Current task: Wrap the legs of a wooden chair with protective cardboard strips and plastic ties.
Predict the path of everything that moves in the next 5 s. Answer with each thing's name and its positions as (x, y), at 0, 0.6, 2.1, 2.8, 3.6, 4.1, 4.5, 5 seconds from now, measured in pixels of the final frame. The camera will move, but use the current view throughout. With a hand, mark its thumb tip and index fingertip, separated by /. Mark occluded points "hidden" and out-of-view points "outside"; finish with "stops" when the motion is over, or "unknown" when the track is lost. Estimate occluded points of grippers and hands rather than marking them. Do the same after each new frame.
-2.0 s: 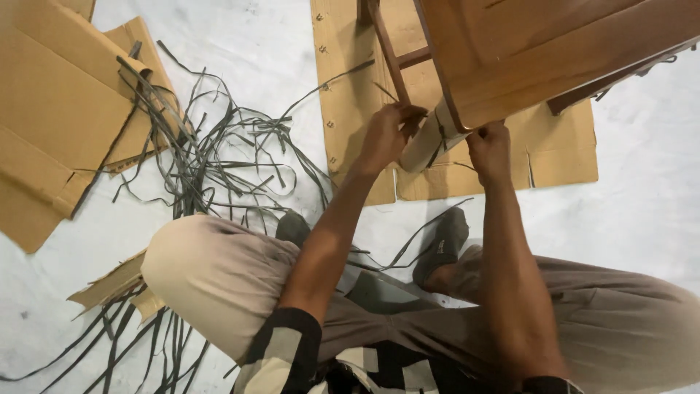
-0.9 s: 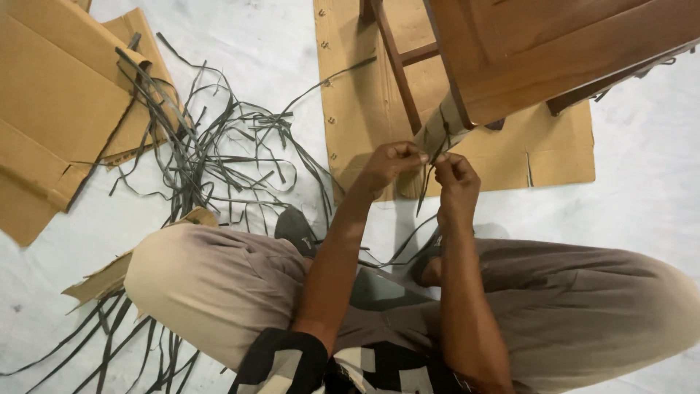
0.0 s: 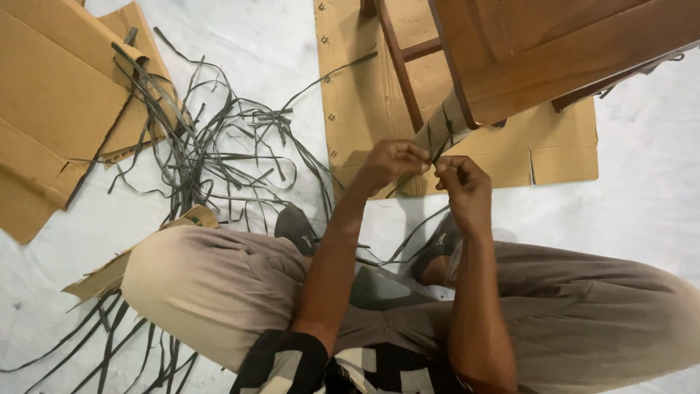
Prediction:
black plastic tie: (433, 158) (433, 156) (431, 136) (431, 140) (431, 137) (431, 136) (431, 144) (431, 143)
left hand: (430, 168)/(431, 157) (425, 162)/(422, 164) (415, 153)/(413, 151) (409, 146)/(409, 151) (401, 130)/(401, 131) (412, 132)/(410, 136) (422, 156)/(417, 158) (420, 135)/(425, 145)
right hand: (439, 164)/(437, 164) (435, 163)/(437, 160) (455, 148)/(457, 144) (446, 153)/(443, 154) (455, 149)/(447, 149) (446, 153)/(441, 155) (434, 155)/(430, 144) (433, 152)/(430, 147)

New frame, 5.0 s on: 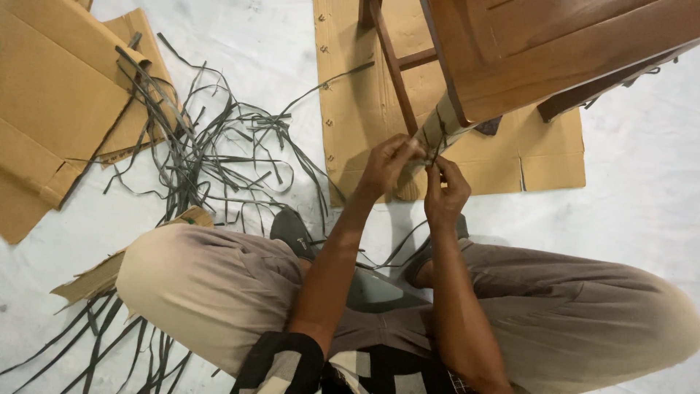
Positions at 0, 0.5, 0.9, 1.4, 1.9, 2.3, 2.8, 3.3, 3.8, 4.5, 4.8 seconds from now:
black plastic tie: (311, 172) (311, 172) (311, 172) (311, 172) (311, 172) (311, 172) (311, 172) (311, 172) (311, 172) (322, 189) (324, 190)
left hand: (419, 145)/(424, 155) (429, 157)/(426, 154) (427, 159)/(429, 154) (425, 162)/(427, 155) (424, 158)/(428, 152) (421, 155)/(424, 148) (420, 145)/(422, 139) (425, 147)/(428, 142) (387, 133)/(388, 129) (344, 195)/(338, 196) (337, 196)/(336, 196)
right hand: (432, 162)/(429, 157) (428, 166)/(426, 161) (434, 162)/(437, 160) (423, 166)/(426, 159) (424, 164)/(425, 159) (424, 165)/(426, 159) (430, 165)/(434, 168) (421, 170)/(423, 176) (419, 175)/(430, 168) (396, 202)/(401, 196) (395, 204)/(398, 199)

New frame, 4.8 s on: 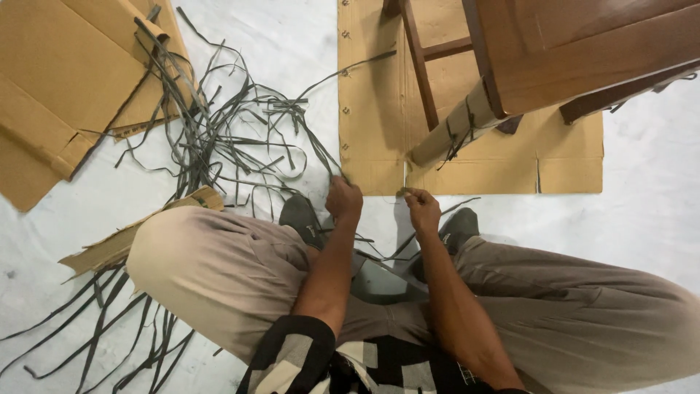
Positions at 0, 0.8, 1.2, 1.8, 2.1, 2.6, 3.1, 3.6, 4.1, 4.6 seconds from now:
black plastic tie: (335, 177) (395, 188) (407, 180) (411, 173) (447, 167) (472, 148) (453, 142) (444, 164) stops
left hand: (347, 184)/(346, 184) (414, 227)/(405, 220) (415, 215)/(413, 211) (412, 174)/(410, 173) (409, 156)/(411, 153) (436, 127)/(455, 90) (422, 133)/(421, 130) (429, 150)/(431, 154) (438, 158)/(433, 162) (441, 163)/(434, 163)
right hand: (405, 195)/(408, 191) (409, 190)/(409, 183) (418, 187)/(416, 185) (425, 184)/(419, 182) (476, 183)/(485, 179) (481, 134)/(472, 124) (473, 138)/(472, 147) (453, 157)/(451, 164) (454, 165)/(455, 172) (450, 163)/(449, 169)

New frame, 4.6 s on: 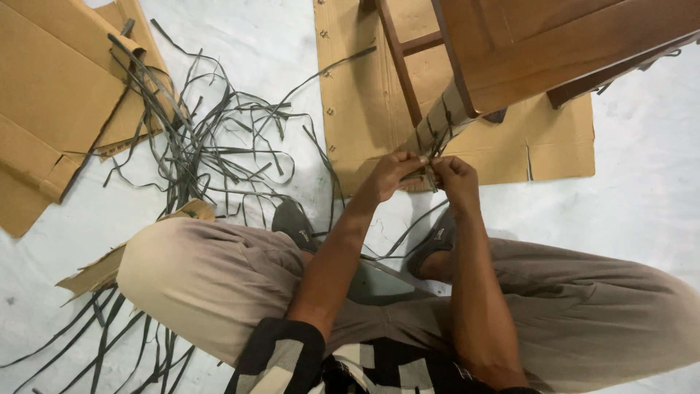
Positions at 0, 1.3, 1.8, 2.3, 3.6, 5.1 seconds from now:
black plastic tie: (427, 164) (419, 157) (417, 151) (420, 150) stops
left hand: (425, 160)/(418, 161) (415, 169)/(411, 169) (405, 142)/(411, 152) (419, 153)/(411, 155) (399, 139)/(395, 135) (407, 147)/(406, 152)
right hand: (433, 160)/(433, 166) (427, 171)/(422, 160) (420, 161)/(422, 163) (424, 162)/(425, 160) (440, 153)/(444, 156) (418, 156)/(416, 153)

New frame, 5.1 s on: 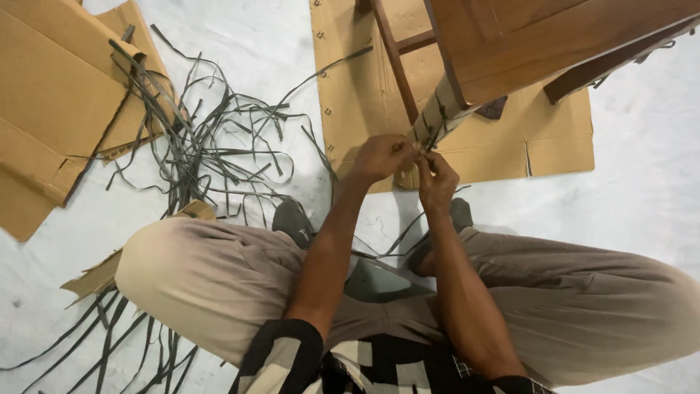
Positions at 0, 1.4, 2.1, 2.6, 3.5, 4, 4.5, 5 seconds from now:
black plastic tie: (327, 166) (327, 166) (327, 166) (327, 166) (327, 166) (332, 172) (348, 169) (388, 169)
left hand: (408, 148)/(406, 152) (417, 160)/(417, 155) (409, 150)/(415, 147) (410, 142)/(413, 137) (408, 148)/(410, 139) (338, 175)/(326, 178) (352, 163)/(349, 162) (392, 167)/(390, 165)
right hand: (419, 157)/(417, 154) (420, 156)/(422, 154) (417, 154)/(419, 156) (419, 160)/(421, 160) (413, 166)/(415, 166) (408, 181)/(409, 182) (401, 185)/(402, 184) (392, 177)/(390, 174)

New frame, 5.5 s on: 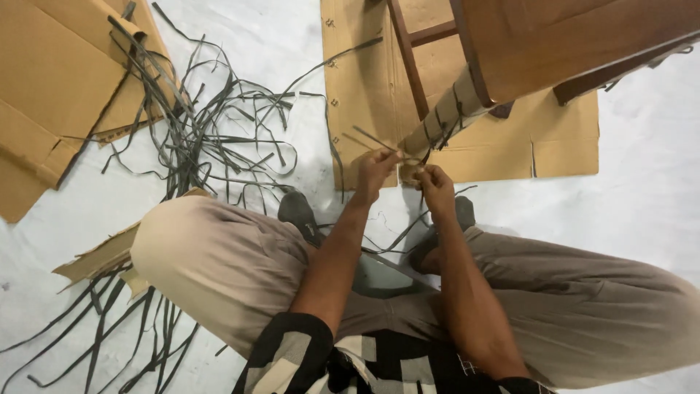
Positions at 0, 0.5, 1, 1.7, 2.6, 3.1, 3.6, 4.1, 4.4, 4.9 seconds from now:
black plastic tie: (409, 159) (434, 160) (446, 141) (426, 132) (428, 152) (424, 157) (424, 160) (424, 161) (424, 159) (420, 157)
left hand: (402, 154)/(399, 157) (393, 138)/(390, 139) (418, 133)/(409, 103) (412, 129)/(407, 128) (418, 150)/(418, 150) (421, 154)/(421, 153) (425, 156)/(423, 159) (421, 161)/(419, 159) (420, 162)/(421, 159) (413, 166)/(411, 164)
right hand: (417, 168)/(418, 174) (478, 163)/(476, 169) (463, 127)/(463, 128) (455, 139)/(454, 145) (437, 154)/(437, 159) (434, 158)/(432, 163) (423, 163)/(422, 170) (428, 170)/(427, 169) (426, 168)/(427, 164) (423, 165)/(424, 165)

